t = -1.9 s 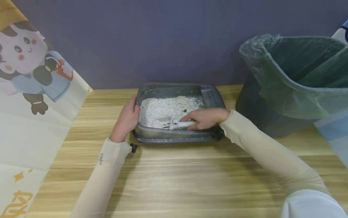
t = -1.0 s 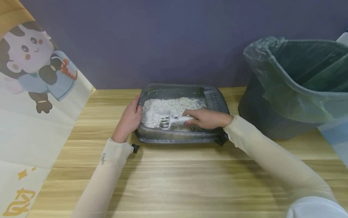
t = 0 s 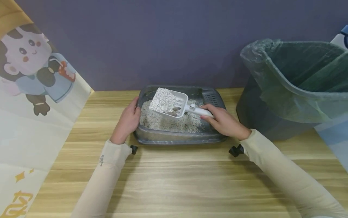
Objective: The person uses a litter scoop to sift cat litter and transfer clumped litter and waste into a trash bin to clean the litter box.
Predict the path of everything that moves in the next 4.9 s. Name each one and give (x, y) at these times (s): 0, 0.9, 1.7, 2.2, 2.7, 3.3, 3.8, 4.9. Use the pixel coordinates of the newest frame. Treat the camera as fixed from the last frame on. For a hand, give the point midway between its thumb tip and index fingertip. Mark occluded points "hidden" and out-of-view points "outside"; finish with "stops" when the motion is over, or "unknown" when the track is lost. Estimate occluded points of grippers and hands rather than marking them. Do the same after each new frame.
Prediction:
white slotted litter scoop: (182, 105) (183, 103) (185, 101) (186, 102) (183, 107) (189, 103) (189, 106) (188, 106)
bunch of brown litter clumps: (176, 110) hidden (178, 107) (183, 108) (184, 104) (186, 99) (185, 104) (183, 100)
right hand: (202, 114) (204, 111) (205, 109) (206, 110) (207, 110) (209, 109) (208, 112) (209, 114)

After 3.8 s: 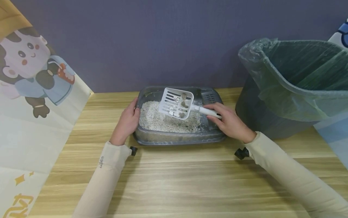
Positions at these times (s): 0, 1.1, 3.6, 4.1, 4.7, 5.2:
white slotted litter scoop: (188, 106) (187, 106) hidden hidden (196, 114) (186, 122)

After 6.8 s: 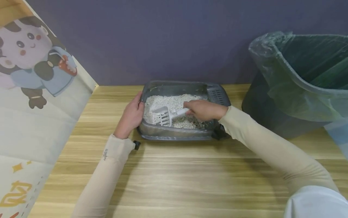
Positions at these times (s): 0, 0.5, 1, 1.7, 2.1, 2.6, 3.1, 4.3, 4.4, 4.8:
white slotted litter scoop: (168, 116) (166, 112) (170, 106) (174, 113) (167, 115) (177, 106) (182, 101) (198, 97) (198, 98) (196, 96)
bunch of brown litter clumps: hidden hidden hidden (158, 120) (154, 121) (161, 110) (165, 102) (185, 101) stops
right hand: (188, 115) (187, 112) (192, 108) (193, 113) (187, 118) (199, 113) (207, 112) (223, 103) (222, 104) (221, 107)

